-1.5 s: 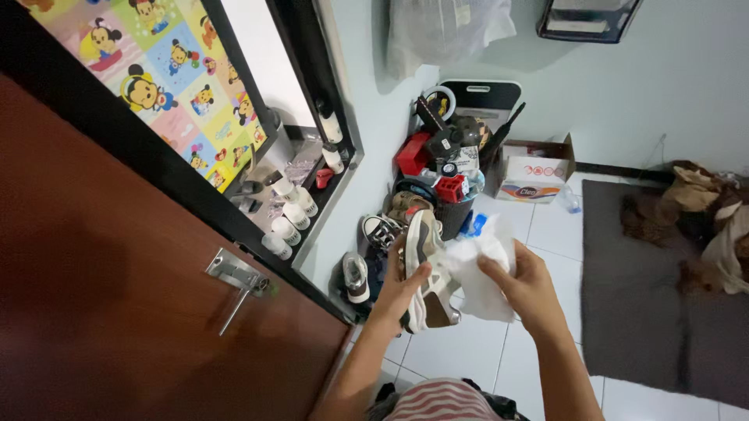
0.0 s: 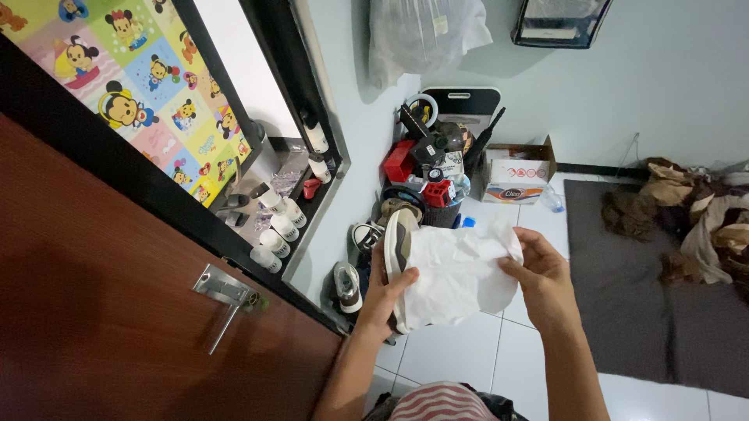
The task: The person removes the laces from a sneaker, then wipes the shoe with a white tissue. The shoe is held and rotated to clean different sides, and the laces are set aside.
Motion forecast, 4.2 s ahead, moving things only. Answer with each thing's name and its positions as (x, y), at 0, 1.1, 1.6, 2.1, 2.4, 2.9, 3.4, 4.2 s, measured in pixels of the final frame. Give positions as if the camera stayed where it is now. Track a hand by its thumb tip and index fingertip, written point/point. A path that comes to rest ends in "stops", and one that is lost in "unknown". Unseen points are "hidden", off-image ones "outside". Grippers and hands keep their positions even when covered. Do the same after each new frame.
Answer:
white tissue: (456, 272) (455, 297) (441, 279) (446, 293) (443, 297) (468, 287) (458, 280) (440, 280)
left hand: (416, 272)/(392, 234) (413, 279)/(398, 248) (414, 285)/(390, 234) (418, 277)/(401, 244) (410, 278)/(401, 250) (419, 276)/(393, 246) (431, 276)/(386, 245) (423, 278)/(377, 255)
right hand: (506, 267)/(508, 245) (529, 268)/(524, 270) (407, 304)/(428, 247) (482, 259)/(460, 248) (476, 282)/(465, 274) (509, 256)/(518, 263) (474, 260)/(489, 244) (454, 276)/(456, 253)

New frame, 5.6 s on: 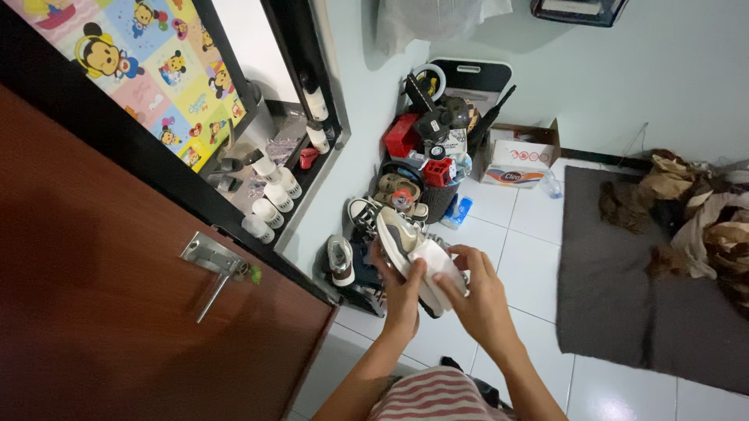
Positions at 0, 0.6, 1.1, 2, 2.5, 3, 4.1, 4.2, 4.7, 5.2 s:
beige and white sneaker with brown heel: (408, 250) (435, 273) (409, 253) (409, 263) (417, 262) (402, 256) (416, 267) (419, 273) (419, 277) (426, 278)
white tissue: (437, 268) (427, 210) (393, 269) (452, 251) (490, 245) (512, 242) (456, 208) (434, 202) (490, 226) (473, 226)
left hand: (420, 260)/(378, 237) (425, 259)/(413, 235) (367, 244)/(412, 239) (373, 236)/(405, 233) (381, 245)/(424, 238) (372, 243)/(420, 234) (388, 251)/(422, 228) (391, 260)/(419, 230) (401, 287)/(393, 223) (429, 304)/(417, 241)
right hand: (441, 276)/(457, 252) (441, 235)/(442, 199) (414, 304)/(395, 266) (475, 271)/(459, 245) (498, 263)/(496, 236) (527, 256)/(518, 229) (474, 239)/(468, 201) (458, 249)/(446, 204) (502, 245)/(501, 216) (514, 239)/(488, 211)

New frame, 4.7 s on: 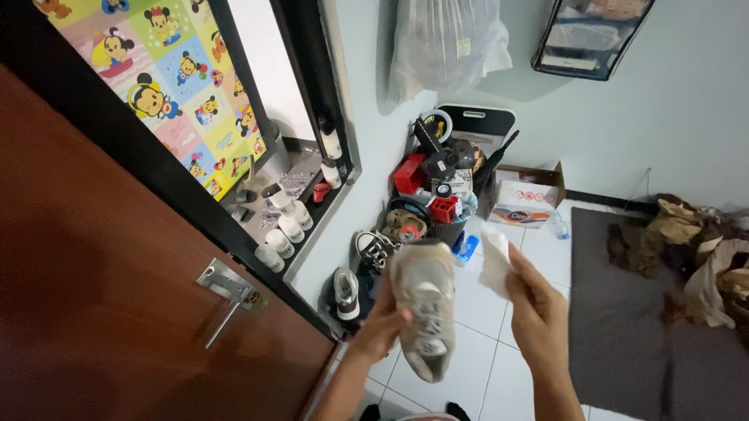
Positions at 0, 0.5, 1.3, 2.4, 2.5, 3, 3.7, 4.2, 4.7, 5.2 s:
beige and white sneaker with brown heel: (426, 309) (432, 310) (414, 298) (417, 277) (414, 270) (427, 277) (416, 312) (422, 321) (430, 315) (432, 338)
white tissue: (495, 261) (479, 261) (409, 277) (422, 257) (423, 277) (446, 273) (508, 314) (474, 314) (477, 305) (454, 344)
left hand: (409, 317)/(402, 256) (435, 335)/(424, 274) (388, 290)/(388, 254) (397, 270)/(380, 238) (395, 267)/(370, 237) (408, 269)/(385, 242) (395, 307)/(383, 293) (403, 315)/(393, 308) (416, 309)/(429, 306) (410, 326)/(432, 320)
right hand: (507, 280)/(505, 251) (518, 274)/(492, 247) (442, 317)/(418, 275) (449, 302)/(427, 266) (455, 323)/(423, 287) (489, 311)/(460, 282) (506, 318)/(498, 307) (473, 310)/(473, 312) (477, 307)/(478, 301) (473, 357)/(455, 341)

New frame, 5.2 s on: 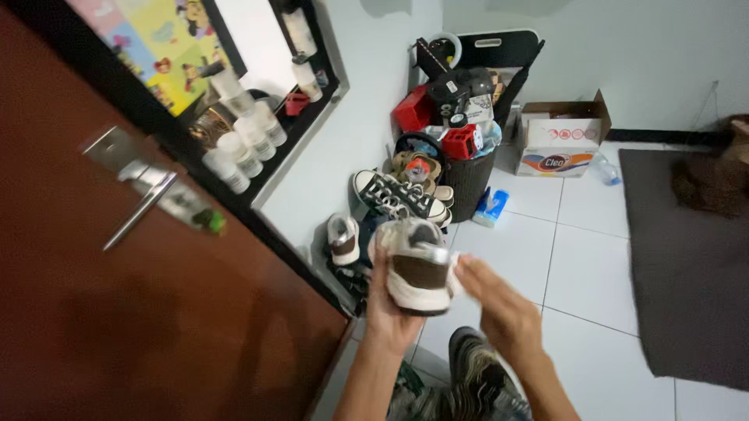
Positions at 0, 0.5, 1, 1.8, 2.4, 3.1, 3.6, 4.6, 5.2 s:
beige and white sneaker with brown heel: (417, 264) (426, 310) (401, 284) (356, 281) (371, 254) (414, 231) (440, 237) (398, 273) (387, 282)
white tissue: (455, 268) (452, 314) (425, 301) (428, 291) (454, 258) (433, 252) (479, 245) (421, 257) (447, 298)
left hand: (378, 249)/(414, 236) (370, 302)/(422, 277) (351, 288)/(414, 260) (353, 297)/(351, 270) (332, 268)/(365, 236) (379, 228)/(423, 221) (400, 247)/(442, 234) (353, 266)/(395, 246) (348, 274)/(395, 257)
right hand: (491, 285)/(455, 261) (498, 327)/(463, 312) (451, 333)/(435, 290) (473, 309)/(427, 288) (481, 276)/(467, 253) (470, 260)/(440, 245) (501, 275)/(495, 245) (449, 288)/(429, 255) (492, 313)/(464, 291)

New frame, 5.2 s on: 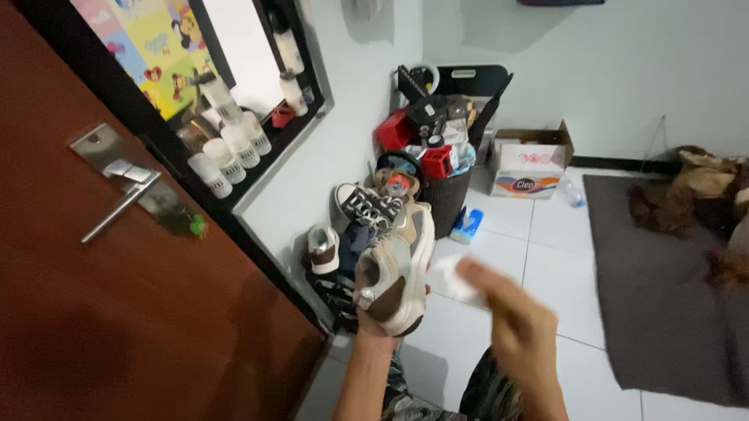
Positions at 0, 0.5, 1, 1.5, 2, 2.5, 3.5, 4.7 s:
beige and white sneaker with brown heel: (396, 270) (401, 275) (394, 265) (394, 265) (401, 275) (404, 268) (417, 283) (437, 276)
white tissue: (452, 278) (416, 290) (416, 274) (429, 278) (449, 268) (458, 256) (467, 276) (441, 290)
left hand: (359, 259)/(404, 248) (360, 266)/(398, 253) (359, 267)/(412, 249) (359, 264)/(395, 248) (371, 271)/(379, 259) (382, 264)/(375, 249) (390, 269)/(386, 259) (422, 271)/(412, 236)
right hand: (493, 295)/(469, 271) (451, 313)/(422, 287) (439, 299)/(418, 271) (458, 298)/(442, 269) (476, 282)/(468, 252) (482, 271)/(473, 245) (492, 287)/(479, 273) (463, 305)/(449, 284)

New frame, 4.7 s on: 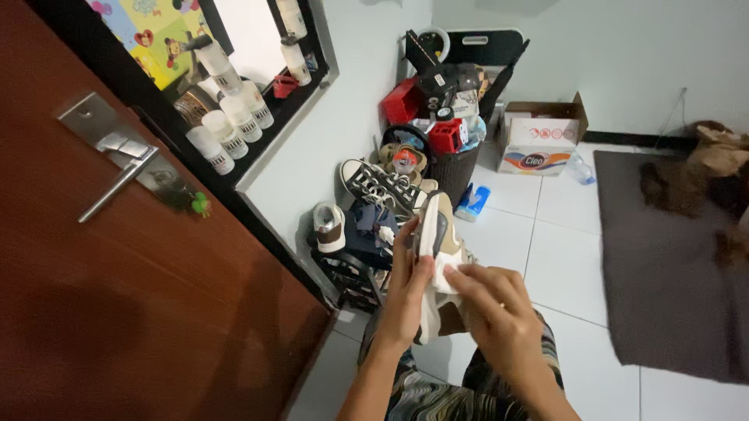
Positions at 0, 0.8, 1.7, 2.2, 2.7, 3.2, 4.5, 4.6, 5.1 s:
beige and white sneaker with brown heel: (441, 260) (441, 267) (436, 265) (436, 270) (433, 263) (438, 285) (445, 297) (433, 283) (423, 275)
white tissue: (445, 274) (459, 256) (454, 287) (452, 282) (435, 311) (435, 273) (431, 264) (421, 281) (415, 314)
left hand: (425, 254)/(415, 218) (429, 257)/(412, 218) (422, 257)/(406, 220) (421, 259)/(407, 224) (415, 256)/(402, 220) (424, 274)/(420, 237) (419, 283)/(427, 241) (397, 279)/(415, 239) (387, 254)/(408, 247)
right hand: (467, 289)/(454, 268) (481, 285)/(469, 257) (474, 309)/(463, 290) (469, 299)/(457, 277) (460, 316)/(439, 302) (455, 304)/(438, 273) (458, 299)/(445, 266) (439, 323)/(426, 285) (445, 354)/(418, 316)

